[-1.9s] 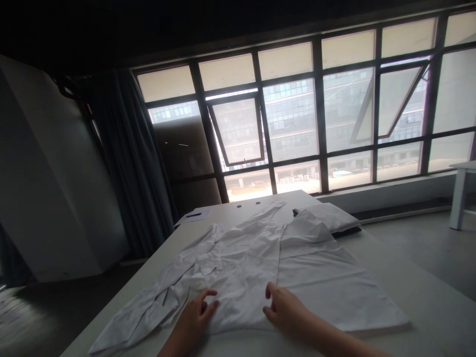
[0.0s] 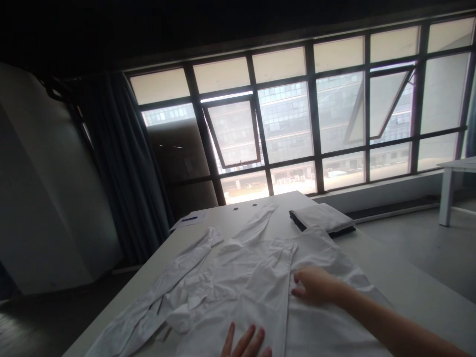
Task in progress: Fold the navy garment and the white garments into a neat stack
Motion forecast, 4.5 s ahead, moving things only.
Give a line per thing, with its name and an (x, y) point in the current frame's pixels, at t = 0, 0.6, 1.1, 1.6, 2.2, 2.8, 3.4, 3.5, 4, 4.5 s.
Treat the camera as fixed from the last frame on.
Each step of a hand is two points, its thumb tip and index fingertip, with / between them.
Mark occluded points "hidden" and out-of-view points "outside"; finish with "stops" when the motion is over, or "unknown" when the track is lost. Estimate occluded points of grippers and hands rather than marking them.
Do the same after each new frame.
white long-sleeved shirt: (271, 297) (271, 295) (275, 297) (279, 310) (282, 301) (284, 301) (285, 299) (286, 299) (287, 299) (282, 306)
right hand: (292, 290)/(294, 282) (290, 251)/(290, 240) (285, 263)/(283, 252) (293, 287)/(288, 271) (282, 281)/(282, 262) (282, 281)/(282, 263) (283, 281)/(281, 263) (283, 280)/(281, 263) (299, 249)/(291, 253) (270, 270)/(269, 268)

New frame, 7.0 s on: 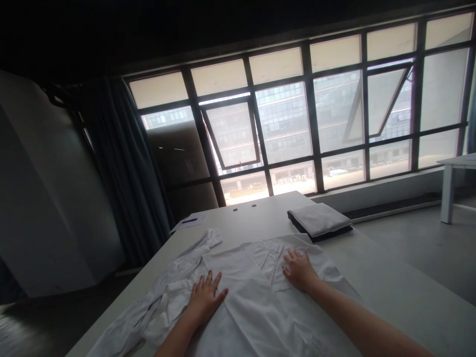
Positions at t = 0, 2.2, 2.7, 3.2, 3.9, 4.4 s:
white long-sleeved shirt: (264, 296) (258, 303) (260, 293) (262, 294) (263, 297) (274, 314)
right hand: (285, 266)/(284, 257) (362, 310)/(365, 317) (341, 282)/(342, 287) (344, 280)/(346, 281) (328, 314)/(315, 286) (345, 306)/(349, 309)

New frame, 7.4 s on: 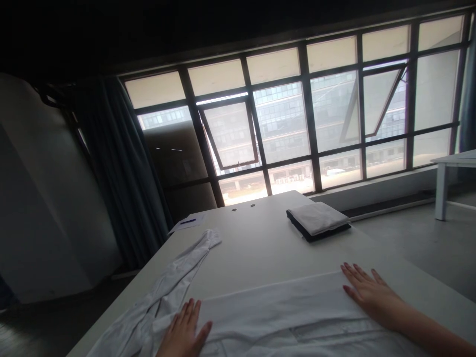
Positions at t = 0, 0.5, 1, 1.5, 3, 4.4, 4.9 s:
white long-sleeved shirt: (279, 322) (279, 319) (276, 304) (269, 307) (275, 306) (306, 307) (309, 309)
left hand: (209, 324)/(199, 303) (255, 339)/(253, 307) (250, 305)/(241, 284) (184, 321)/(171, 310) (181, 283)/(192, 285) unknown
right hand: (345, 288)/(340, 270) (317, 337)/(305, 302) (310, 296)/(306, 273) (322, 286)/(317, 270) (243, 325)/(242, 286) outside/(261, 355) (255, 306)/(254, 306)

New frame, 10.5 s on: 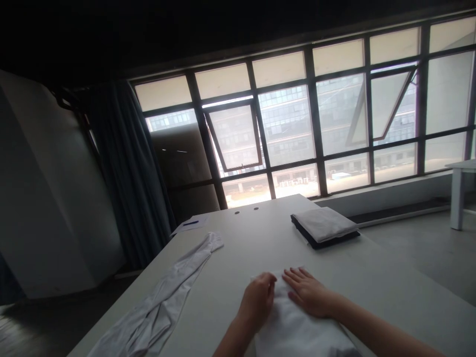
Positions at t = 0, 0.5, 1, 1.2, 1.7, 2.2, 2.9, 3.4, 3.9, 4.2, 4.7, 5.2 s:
white long-sleeved shirt: (297, 317) (289, 308) (292, 313) (295, 312) (297, 313) (295, 314) (296, 314) (297, 315) (300, 314) (297, 315) (285, 302) (286, 288)
left hand: (273, 288)/(278, 284) (284, 342)/(286, 349) (276, 348)/outside (282, 353)/outside outside/(292, 343) outside outside/(269, 312) (271, 344)/(269, 315) (291, 290)/(279, 269) (274, 293)/(262, 275) (273, 313)/(274, 293) (282, 327)/(280, 299)
right hand: (289, 294)/(281, 276) (313, 333)/(310, 313) (354, 349)/(331, 339) outside/(335, 345) (357, 352)/(346, 355) unknown

